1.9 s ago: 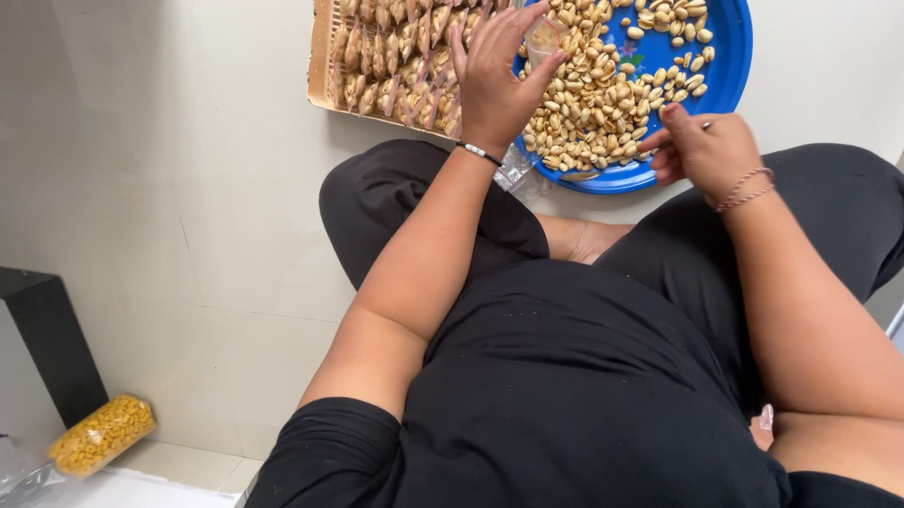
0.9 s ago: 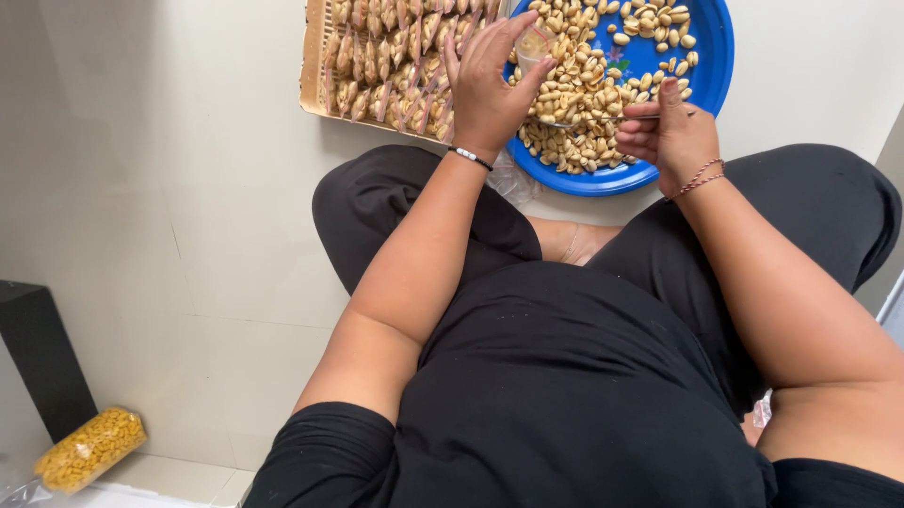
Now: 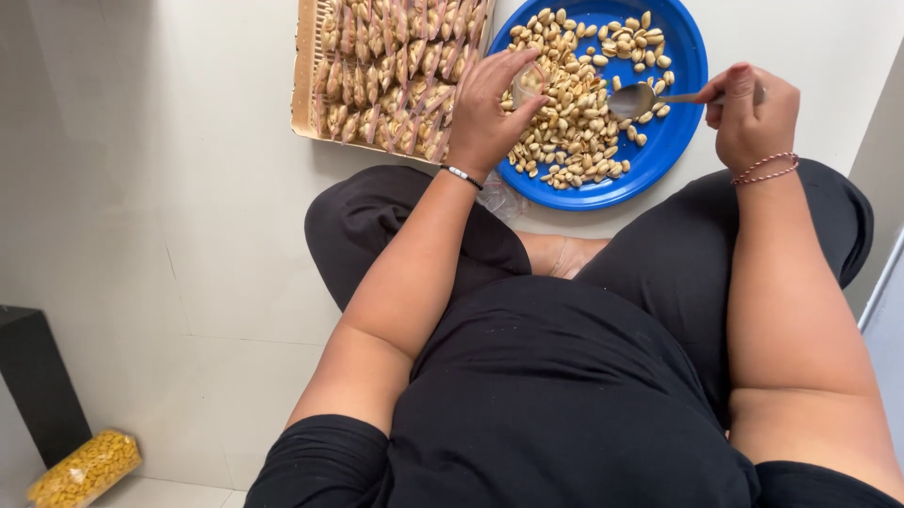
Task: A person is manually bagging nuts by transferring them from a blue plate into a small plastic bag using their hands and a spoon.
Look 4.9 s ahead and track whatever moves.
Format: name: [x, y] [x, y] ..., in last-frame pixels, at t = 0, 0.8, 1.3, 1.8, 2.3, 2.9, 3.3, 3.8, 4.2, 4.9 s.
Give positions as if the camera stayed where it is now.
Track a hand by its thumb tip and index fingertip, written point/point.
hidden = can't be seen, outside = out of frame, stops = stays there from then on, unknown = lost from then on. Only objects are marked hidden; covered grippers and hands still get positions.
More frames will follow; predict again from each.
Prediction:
metal spoon with grey handle: [672, 99] [658, 90] [669, 86] [635, 120] [653, 115] [631, 122] [641, 125] [620, 134] [627, 131] [593, 139]
small clear plastic zip bag: [528, 85] [533, 93] [549, 110] [561, 126] [562, 123] [563, 126] [562, 125] [564, 131] [565, 131] [558, 129]
left hand: [544, 100]/[537, 52] [547, 106]/[543, 61] [558, 125]/[556, 84] [567, 144]/[572, 106] [569, 146]/[572, 100] [569, 149]/[578, 100] [564, 148]/[575, 102] [570, 144]/[582, 100] [576, 147]/[589, 94] [573, 140]/[580, 86]
right hand: [740, 63]/[702, 99] [739, 46]/[675, 78] [738, 48]/[680, 75] [653, 104]/[652, 112] [670, 100]/[669, 113] [642, 123]/[643, 121] [640, 131]/[660, 129] [640, 137]/[633, 135] [651, 129]/[650, 129] [598, 163]/[605, 154]

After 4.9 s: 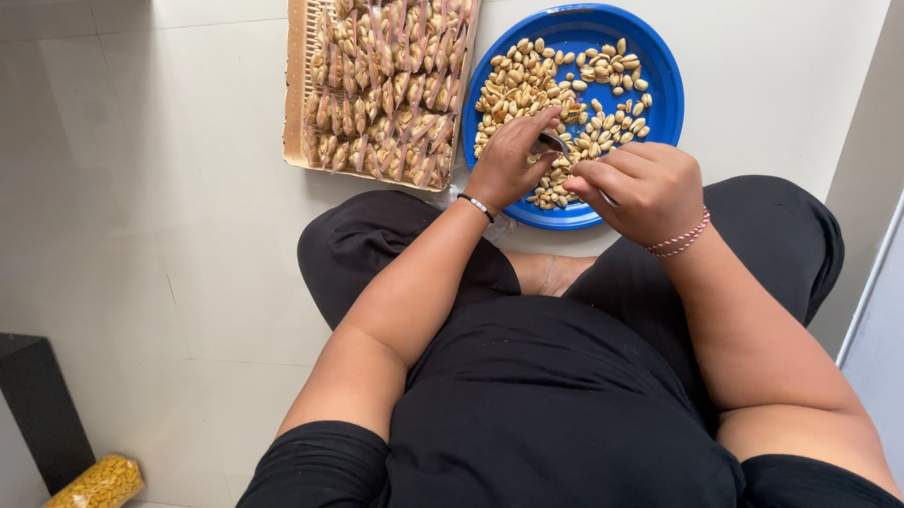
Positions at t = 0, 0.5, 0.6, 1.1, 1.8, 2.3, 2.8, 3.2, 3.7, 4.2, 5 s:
metal spoon with grey handle: [571, 157] [579, 155] [574, 156] [587, 151] [643, 96] [636, 105] [651, 107] [623, 125] [649, 106] [626, 121] [628, 139]
left hand: [557, 156]/[560, 106] [553, 157]/[555, 100] [552, 158]/[555, 99] [551, 160]/[555, 100] [538, 153]/[538, 138] [531, 143]/[531, 120] [544, 147]/[540, 120] [541, 154]/[541, 124] [539, 154]/[541, 120] [536, 149]/[548, 105] [533, 145]/[548, 101]
right hand: [576, 179]/[583, 170] [587, 183]/[591, 170] [576, 182]/[583, 171] [604, 166]/[599, 159] [680, 85]/[668, 87] [678, 69]/[645, 94] [703, 72]/[667, 96] [647, 94]/[641, 108] [727, 58]/[679, 89] [652, 108]/[645, 111] [660, 148]/[674, 146]

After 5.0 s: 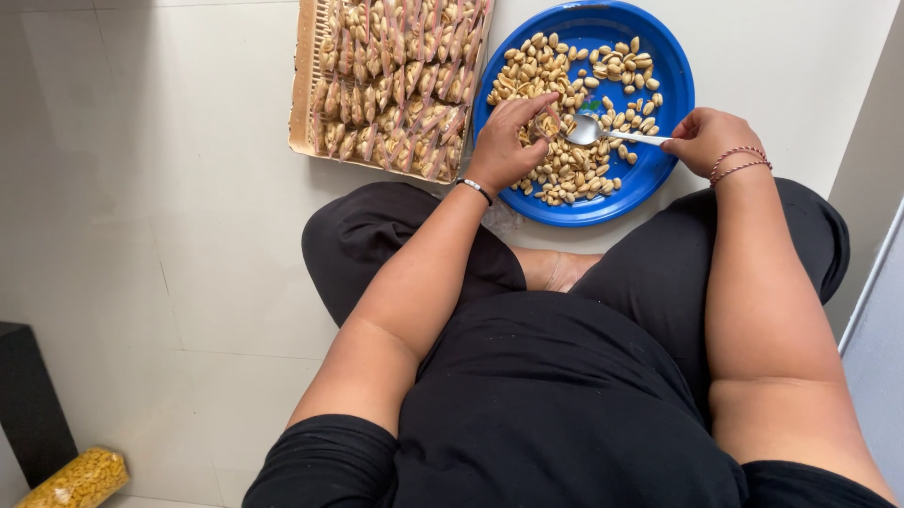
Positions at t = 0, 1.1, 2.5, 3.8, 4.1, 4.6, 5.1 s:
metal spoon with grey handle: [633, 137] [678, 159] stops
small clear plastic zip bag: [541, 126] [556, 145] [561, 151] stops
left hand: [540, 140]/[557, 95] [553, 165]/[565, 141] [568, 154]/[571, 142] [564, 142]/[564, 137] stops
right hand: [664, 146]/[678, 145] [580, 141]/[584, 142] [583, 158]/[584, 150] stops

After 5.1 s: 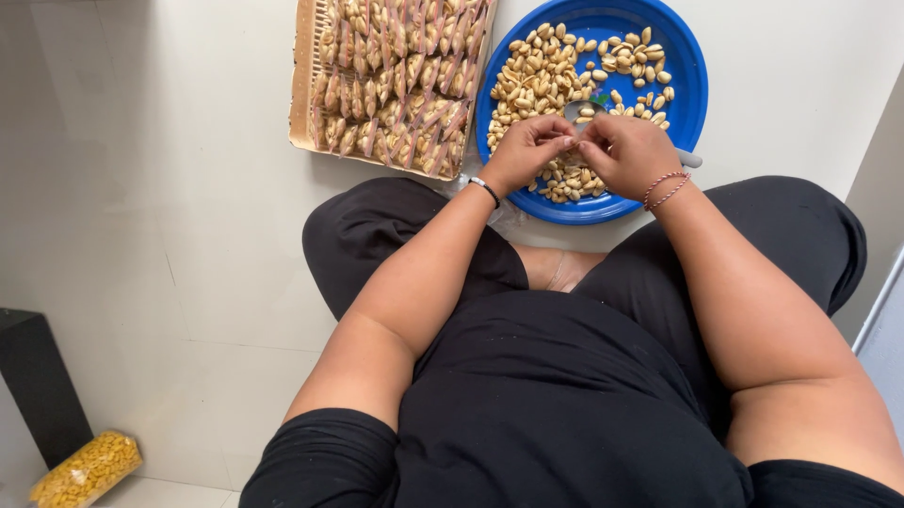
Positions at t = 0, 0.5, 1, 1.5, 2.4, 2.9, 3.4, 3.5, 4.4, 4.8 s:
small clear plastic zip bag: [571, 150] [571, 130] [570, 124] [573, 123] [575, 125] [575, 123] [575, 132] [574, 136] stops
left hand: [572, 142]/[577, 136] [575, 139]/[589, 108] [568, 138]/[569, 111] [570, 145]/[571, 110] [571, 143]/[567, 120] [565, 133]/[571, 115] [567, 127]/[579, 119] [564, 129]/[575, 124] [562, 134]/[567, 131] [565, 135]/[570, 132]
right hand: [587, 148]/[592, 148] [580, 131]/[579, 132] [576, 148]/[588, 137] [580, 151]/[587, 138] [589, 133]/[592, 132] [578, 145]/[594, 132] [596, 129]/[596, 110] [597, 130]/[595, 112] [595, 134]/[595, 130] [593, 134]/[596, 133]

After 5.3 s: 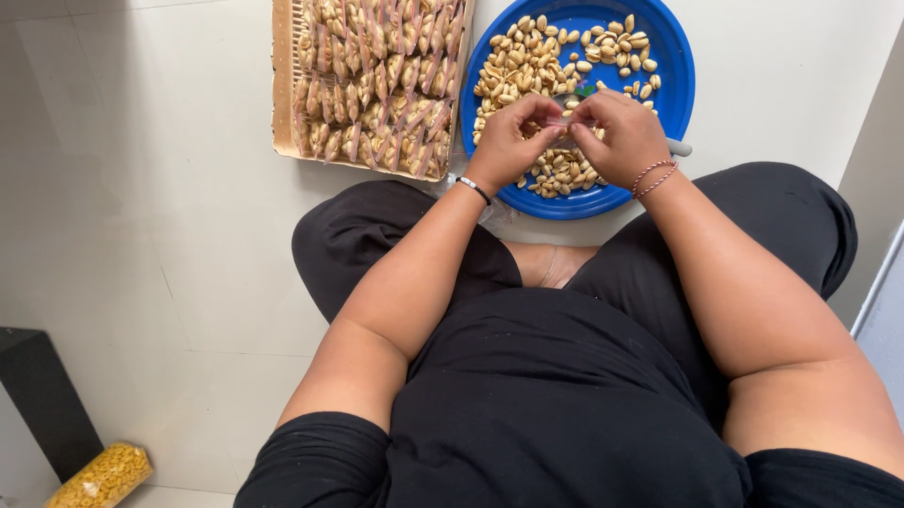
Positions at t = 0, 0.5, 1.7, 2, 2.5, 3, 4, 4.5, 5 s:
small clear plastic zip bag: [561, 134] [560, 135] [557, 110] [514, 77] outside hidden hidden hidden hidden
left hand: [559, 132]/[560, 117] [553, 132]/[559, 126] [557, 128]/[551, 104] [512, 88]/[508, 69] outside [361, 14]/[351, 31] [511, 128]/[516, 125] [493, 123]/[497, 118] [511, 128]/[483, 106]
right hand: [577, 125]/[582, 125] [573, 129]/[579, 130] [571, 127]/[573, 123] [576, 119]/[570, 97] [574, 131]/[567, 120] [565, 150]/[561, 134] [562, 138]/[560, 125] [540, 148]/[525, 138] [548, 140]/[556, 147]

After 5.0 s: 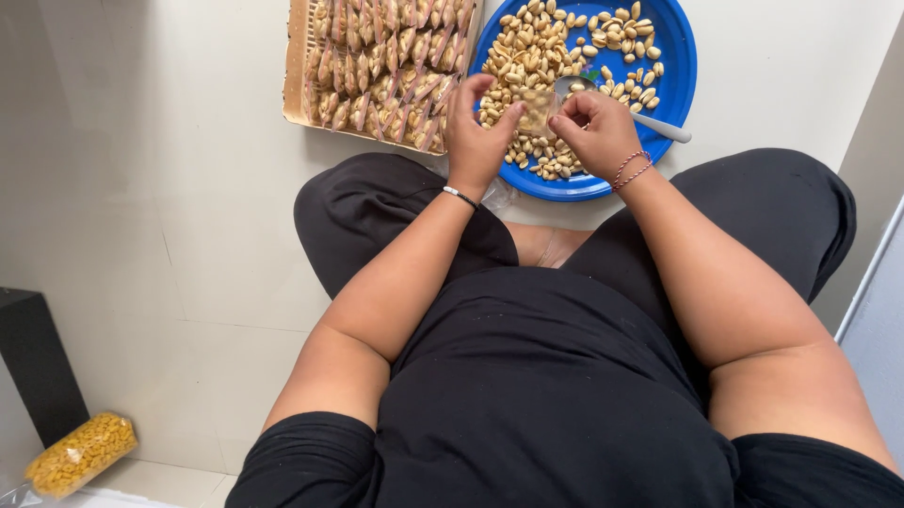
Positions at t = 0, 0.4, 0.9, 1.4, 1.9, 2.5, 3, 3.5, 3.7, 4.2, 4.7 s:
metal spoon with grey handle: [634, 116] [634, 116] [634, 116] [634, 116] [634, 116] [635, 106] [646, 59] [669, 22] [649, 27] [638, 79] [648, 76]
small clear plastic zip bag: [534, 111] [537, 131] [536, 139] [533, 126] [532, 125] [510, 98] [506, 94] [512, 98] [512, 99] [510, 102] [521, 113]
left hand: [520, 107]/[492, 82] [532, 129]/[534, 131] [528, 132]/[522, 141] [541, 139]/[536, 93] [539, 138]/[532, 98] [529, 106]/[512, 61] [528, 103]/[507, 55] [537, 117]/[519, 61] [537, 119]/[522, 64] [533, 118]/[517, 66] [539, 134]/[527, 88]
right hand: [556, 122]/[565, 129] [542, 136]/[556, 140] [554, 130]/[542, 132] [553, 119]/[540, 107] [537, 129]/[535, 126] [668, 134]/[698, 110] [684, 40]/[686, 41] [713, 16]/[698, 19] [695, 22]/[675, 24] [671, 58]/[663, 66] [682, 40]/[664, 60]

